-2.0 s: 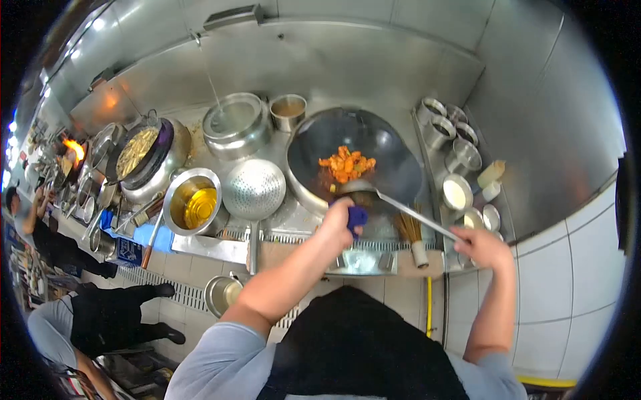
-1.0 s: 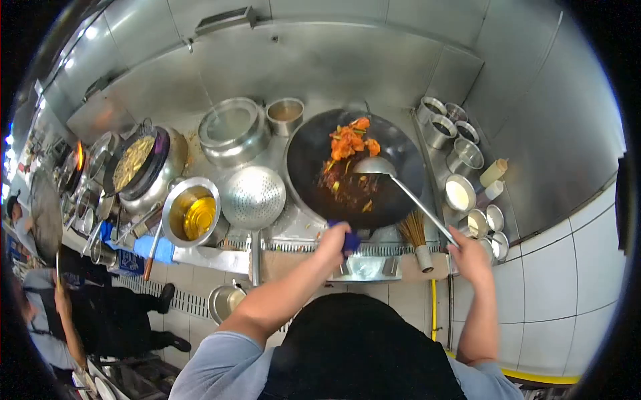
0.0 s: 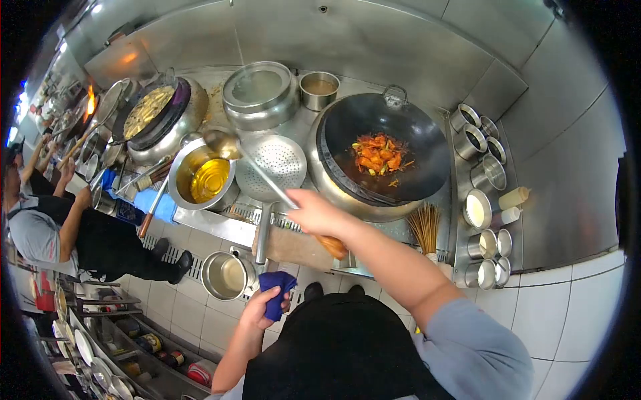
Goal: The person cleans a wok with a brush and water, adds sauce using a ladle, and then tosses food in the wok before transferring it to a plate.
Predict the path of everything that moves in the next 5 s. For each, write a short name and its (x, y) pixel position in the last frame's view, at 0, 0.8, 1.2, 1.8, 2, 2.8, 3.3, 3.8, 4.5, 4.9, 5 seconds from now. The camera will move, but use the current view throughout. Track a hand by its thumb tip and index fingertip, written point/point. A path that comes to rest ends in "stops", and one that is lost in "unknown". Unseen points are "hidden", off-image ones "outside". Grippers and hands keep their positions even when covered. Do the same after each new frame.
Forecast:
black wok: (386, 148) (386, 148) (386, 148) (399, 160) (391, 165) (394, 165) (409, 180) (400, 225) (315, 392) outside outside
steel ladle with wooden handle: (270, 183) (309, 153) (435, 188) (432, 211) (431, 180) (439, 221) (429, 245) (427, 256) (379, 341) outside outside
dark blue cloth: (276, 291) (272, 283) (364, 222) (380, 216) (360, 245) (366, 227) (360, 250) (347, 290) outside outside outside
orange glazed food pieces: (379, 154) (379, 154) (379, 154) (385, 165) (399, 123) (390, 139) (405, 180) (398, 195) (301, 350) outside outside
left hand: (277, 289)/(285, 283) (271, 273)/(279, 274) (358, 198)/(371, 209) (379, 198)/(381, 203) (364, 231)/(365, 230) (369, 212)/(367, 212) (364, 245)/(364, 232) (352, 279)/(353, 276) outside outside outside
right hand: (289, 214)/(285, 204) (341, 199)/(328, 183) (437, 240)/(443, 218) (464, 253)/(464, 233) (446, 231)/(452, 216) (433, 276)/(432, 261) (438, 270)/(431, 263) (452, 319)/(437, 304) (438, 354)/(418, 347) outside outside

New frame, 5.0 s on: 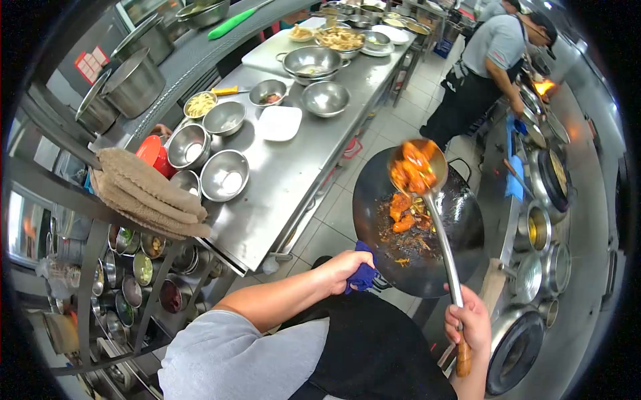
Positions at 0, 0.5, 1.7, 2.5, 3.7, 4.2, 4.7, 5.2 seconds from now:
black wok: (418, 222) (375, 180) (377, 189) (391, 198) (465, 327) (469, 350) stops
steel ladle with wooden handle: (444, 243) (332, 143) (319, 151) (402, 207) (460, 366) (450, 398) (447, 397) (443, 394)
dark blue cloth: (362, 271) (318, 230) (309, 233) (310, 226) (423, 328) (448, 347) (454, 346) (431, 323)
orange glazed food pieces: (414, 170) (294, 100) (288, 113) (376, 133) (490, 299) (477, 348) (469, 350) (478, 345)
left hand: (371, 261)/(372, 266) (327, 220)/(328, 224) (318, 222)/(322, 223) (317, 222)/(325, 224) (436, 330)/(433, 327) (456, 349)/(453, 348) (473, 338)/(458, 349) (446, 320)/(432, 325)
right hand: (453, 307)/(448, 286) (342, 178)/(335, 166) (317, 180)/(313, 173) (385, 281)/(396, 253) outside/(432, 391) outside outside outside

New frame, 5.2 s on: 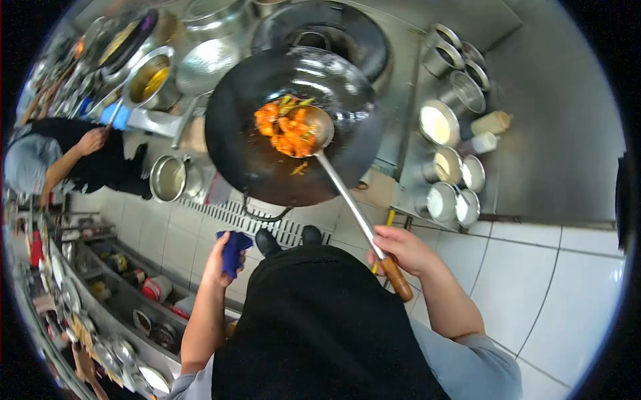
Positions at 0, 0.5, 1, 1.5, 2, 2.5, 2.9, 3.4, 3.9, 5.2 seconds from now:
black wok: (293, 127) (293, 127) (293, 127) (293, 127) (293, 127) (293, 127) (293, 127) (293, 127) (293, 126) (227, 175)
steel ladle with wooden handle: (346, 195) (343, 183) (343, 183) (343, 183) (343, 183) (343, 183) (343, 183) (343, 183) (342, 179) (247, 228)
dark blue cloth: (233, 251) (229, 253) (228, 272) (213, 279) (214, 268) (217, 269) (220, 274) (228, 263) (257, 224) (222, 307)
orange glazed food pieces: (286, 128) (286, 128) (286, 128) (286, 128) (286, 128) (286, 128) (286, 128) (286, 128) (286, 128) (192, 192)
left hand: (225, 231)/(241, 240) (222, 233)/(236, 240) (217, 256)/(233, 261) (200, 263)/(217, 270) (201, 251)/(217, 256) (206, 249)/(222, 255) (207, 256)/(223, 261) (222, 248)/(232, 252) (238, 200)/(264, 206) (216, 295)/(219, 296)
right hand: (374, 240)/(368, 243) (385, 219)/(384, 221) (316, 130)/(317, 131) (312, 132)/(314, 131) (340, 127)/(334, 127) (404, 164)/(402, 165) (381, 204)/(380, 198) (390, 212)/(389, 211) (381, 206)/(371, 221) (310, 282)/(291, 266)

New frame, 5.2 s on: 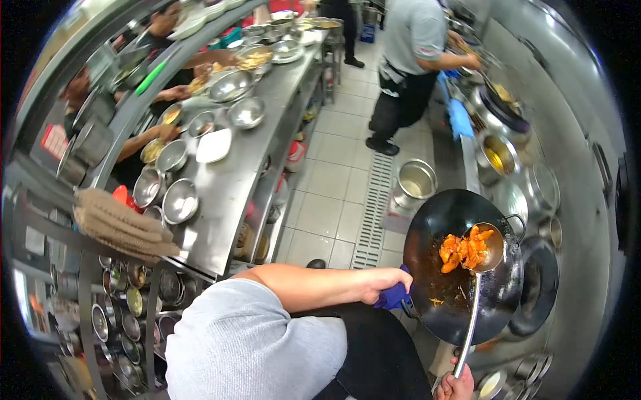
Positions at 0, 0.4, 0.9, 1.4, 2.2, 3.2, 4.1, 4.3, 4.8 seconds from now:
black wok: (464, 267) (366, 192) (313, 181) (322, 186) (319, 186) (316, 178) (327, 183) (324, 180) (318, 179)
steel ladle with wooden handle: (474, 313) (355, 208) (224, 154) (235, 162) (237, 154) (332, 181) (327, 212) (327, 219) (303, 227)
dark blue cloth: (394, 292) (273, 248) (230, 233) (234, 236) (233, 234) (234, 227) (244, 221) stops
orange glazed food pieces: (465, 249) (323, 145) (210, 137) (220, 143) stops
left hand: (410, 289)/(408, 291) (283, 241)/(284, 243) (234, 224)/(236, 225) (239, 228)/(241, 230) (238, 225)/(241, 227) (240, 218)/(244, 220) (250, 215)/(255, 217) stops
right hand: (448, 361)/(450, 345) (355, 300)/(353, 278) (215, 181)/(216, 177) (228, 189)/(233, 174) (232, 183)/(235, 166) (309, 244)/(321, 223) (312, 281)/(325, 259) (310, 291)/(324, 273) (285, 282)/(297, 272)

